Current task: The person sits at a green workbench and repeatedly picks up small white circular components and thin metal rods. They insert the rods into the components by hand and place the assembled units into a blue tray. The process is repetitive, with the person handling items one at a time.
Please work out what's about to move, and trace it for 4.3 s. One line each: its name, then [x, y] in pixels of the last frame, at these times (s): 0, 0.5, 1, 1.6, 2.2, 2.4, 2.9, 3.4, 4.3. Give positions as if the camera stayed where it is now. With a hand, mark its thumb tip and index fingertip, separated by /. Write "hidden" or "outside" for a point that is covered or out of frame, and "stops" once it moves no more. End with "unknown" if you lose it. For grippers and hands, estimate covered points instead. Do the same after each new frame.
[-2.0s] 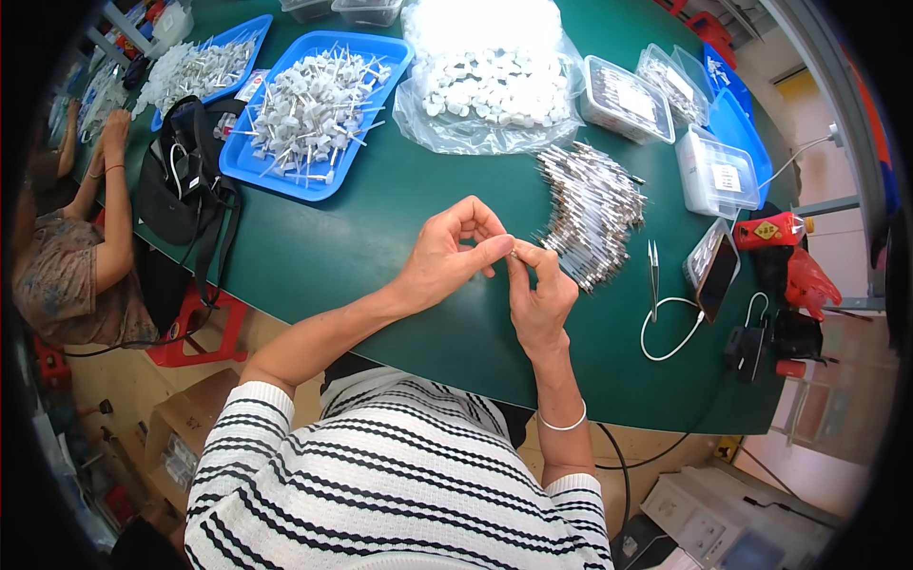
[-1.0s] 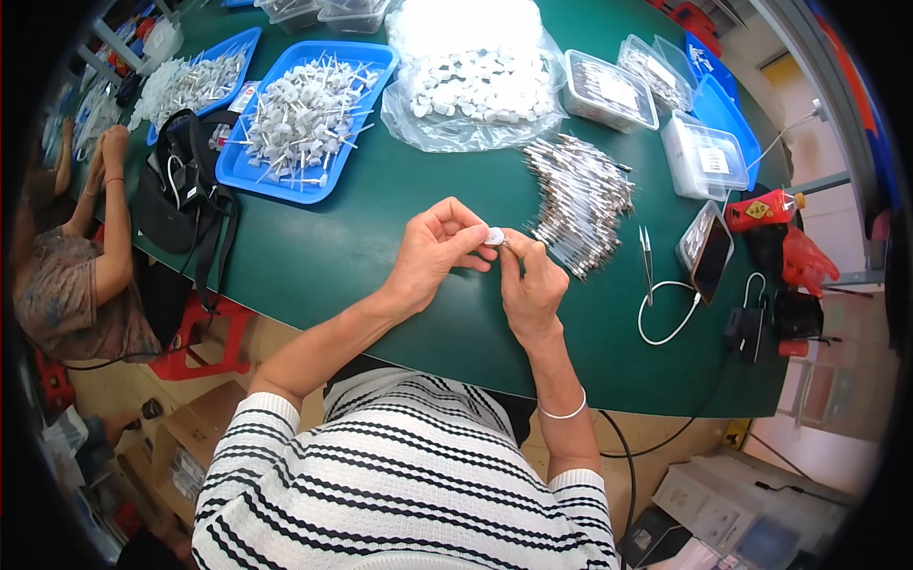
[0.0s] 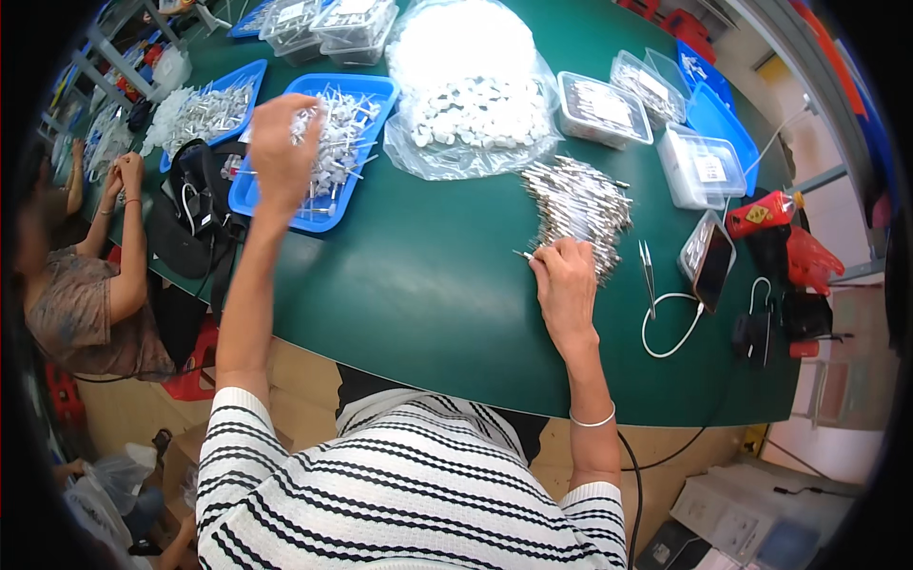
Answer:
thin metal rod with white sleeve: [534, 256] [584, 244] [531, 238] [536, 238] [539, 241] stops
left hand: [319, 112]/[314, 102] [445, 137]/[446, 133] [497, 241]/[500, 234] [495, 249]/[506, 240] stops
right hand: [537, 262]/[540, 258] [557, 231]/[556, 221] [535, 240]/[523, 235] [543, 236]/[532, 233] [537, 241]/[531, 237] [537, 241]/[532, 238] [530, 246]/[536, 243] stops

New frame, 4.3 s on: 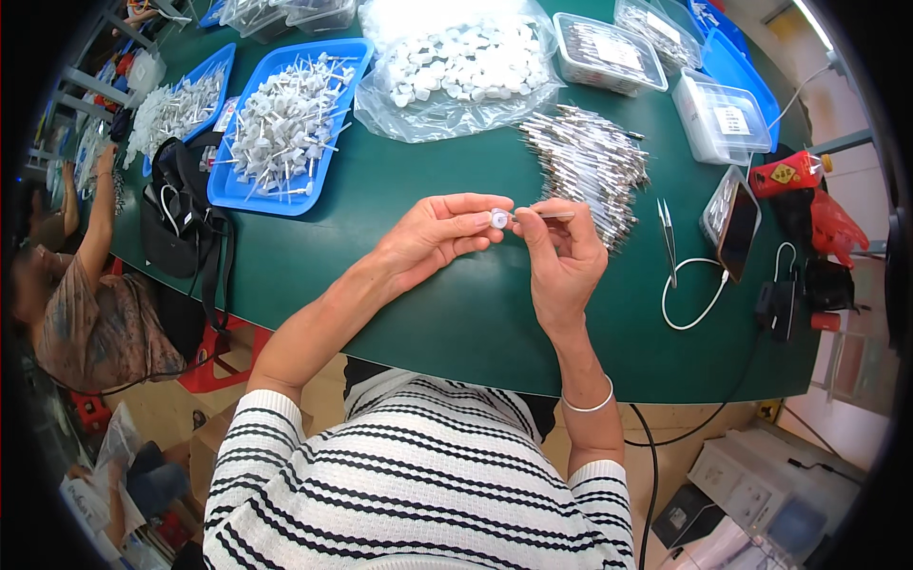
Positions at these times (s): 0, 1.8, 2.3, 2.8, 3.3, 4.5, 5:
thin metal rod with white sleeve: [544, 215] [531, 220] [532, 220] [530, 223] [532, 222] [526, 219] [511, 222]
right hand: [523, 213]/[533, 213] [512, 221]/[524, 218] [512, 221]/[521, 216] [513, 222]/[522, 218] [509, 219]/[522, 217] [523, 213]/[526, 205] [514, 225]/[520, 230]

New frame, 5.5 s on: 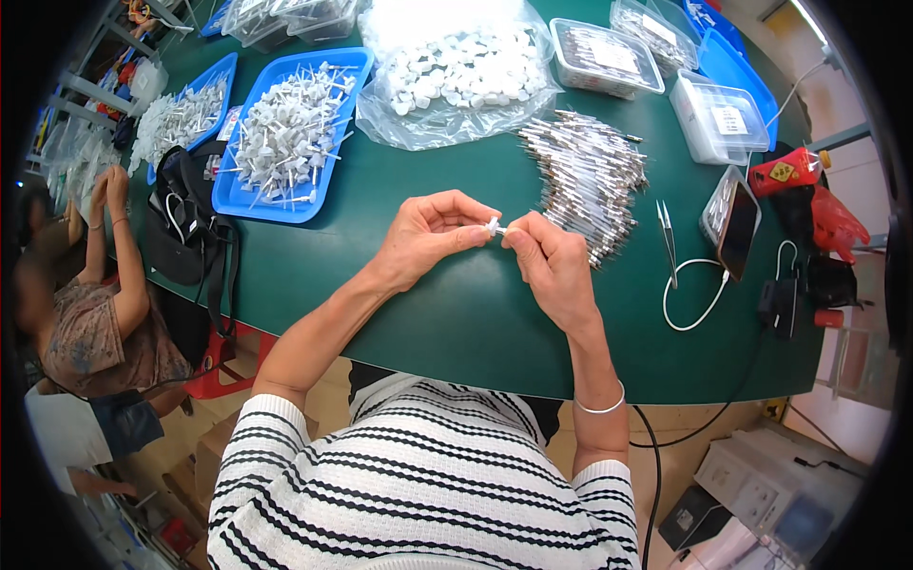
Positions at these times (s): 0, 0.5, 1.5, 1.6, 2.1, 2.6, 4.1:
left hand: [483, 233]/[491, 218] [488, 238]/[494, 217] [475, 232]/[483, 215] [475, 225]/[482, 209] [484, 240]/[481, 218] [495, 223]/[495, 221] [244, 93]/[240, 83]
right hand: [509, 234]/[516, 245] [509, 228]/[497, 233] [502, 233]/[497, 225] [503, 232]/[497, 225] [514, 229]/[512, 227] [515, 232]/[517, 228] [592, 271]/[594, 263]

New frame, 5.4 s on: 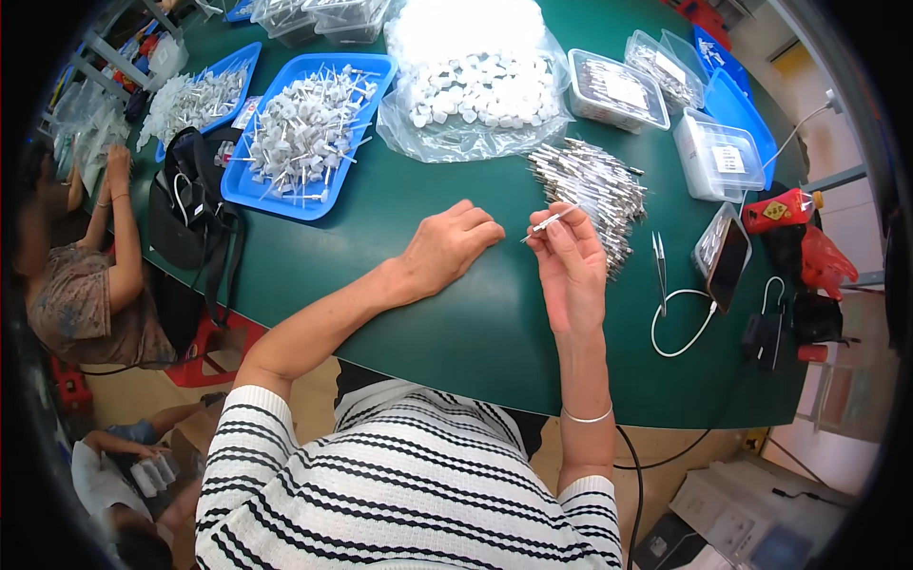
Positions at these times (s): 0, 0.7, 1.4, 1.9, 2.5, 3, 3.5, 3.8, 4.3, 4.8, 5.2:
thin metal rod with white sleeve: [549, 222] [550, 230] [546, 234] [549, 234] [546, 237] [545, 240] [541, 242] [540, 243] [539, 242] [534, 242] [532, 244]
left hand: [491, 242]/[497, 232] [493, 225]/[501, 227] stops
right hand: [555, 225]/[556, 213] [551, 230]/[548, 220] [542, 231]/[538, 227] [544, 232]/[543, 230] [532, 237]/[539, 233] [524, 240]/[532, 238] [520, 242]/[529, 239] [518, 241]/[527, 239] [517, 240]/[525, 239] [512, 242]/[524, 239] [511, 246]/[521, 243]

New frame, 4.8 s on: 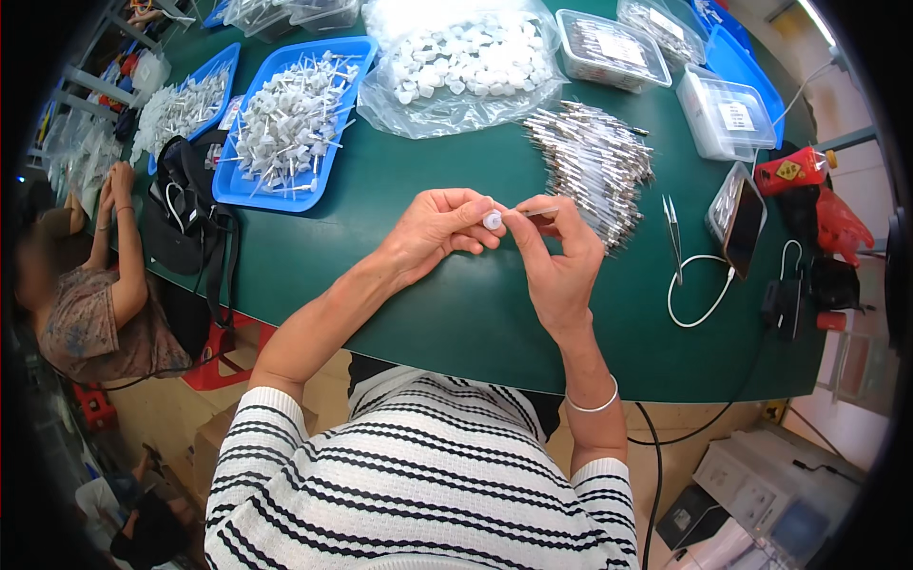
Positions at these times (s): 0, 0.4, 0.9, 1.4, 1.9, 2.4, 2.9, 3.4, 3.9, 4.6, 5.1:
thin metal rod with white sleeve: [534, 212] [531, 215] [530, 215] [530, 211] [529, 211] [526, 215] [511, 213] [506, 215] [504, 216] [503, 221] hidden
left hand: [483, 199]/[499, 214] [484, 199]/[498, 214] [485, 200]/[495, 218] [486, 200]/[492, 221] [487, 199]/[492, 216] [482, 193]/[488, 203] [480, 203]/[492, 187] [483, 213]/[491, 198] [484, 217]/[489, 199] [484, 222]/[491, 208] [490, 228]/[493, 191]
right hand: [509, 214]/[523, 210] [508, 218]/[519, 215] [506, 217]/[519, 217] [509, 213]/[519, 211] [505, 215]/[516, 214] [505, 217]/[512, 205] [508, 219]/[514, 212] [506, 219]/[512, 225] [505, 218]/[510, 223] [502, 220]/[502, 224] [504, 222]/[503, 213]

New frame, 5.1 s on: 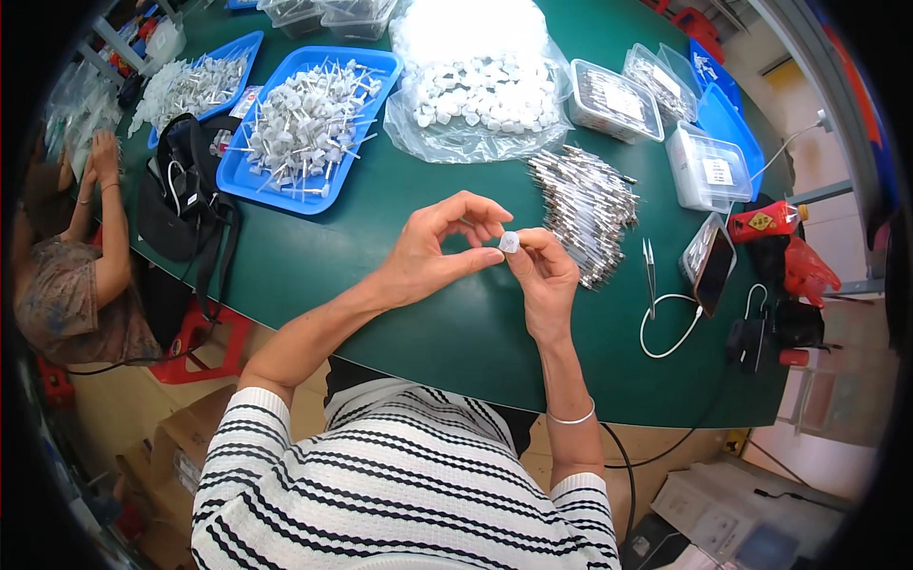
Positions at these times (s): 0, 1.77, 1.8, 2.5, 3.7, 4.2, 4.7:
small white round plastic cap: [509, 242] [494, 252] [491, 253] hidden hidden hidden hidden
small white round plastic cap: hidden hidden hidden hidden [462, 200] [487, 230] [486, 232]
thin metal rod with white sleeve: hidden hidden hidden [573, 274] [540, 223] [531, 223] [531, 229]
left hand: [497, 255]/[504, 222] [489, 234]/[487, 241] [490, 239]/[486, 246] [269, 93]/[262, 85] [458, 184]/[463, 194] [480, 225]/[492, 219] [477, 223]/[489, 222]
right hand: [507, 251]/[507, 243] [493, 258]/[501, 254] [492, 259]/[500, 254] [585, 287]/[589, 283] [539, 225]/[541, 217] [534, 225]/[529, 216] [526, 232]/[525, 220]

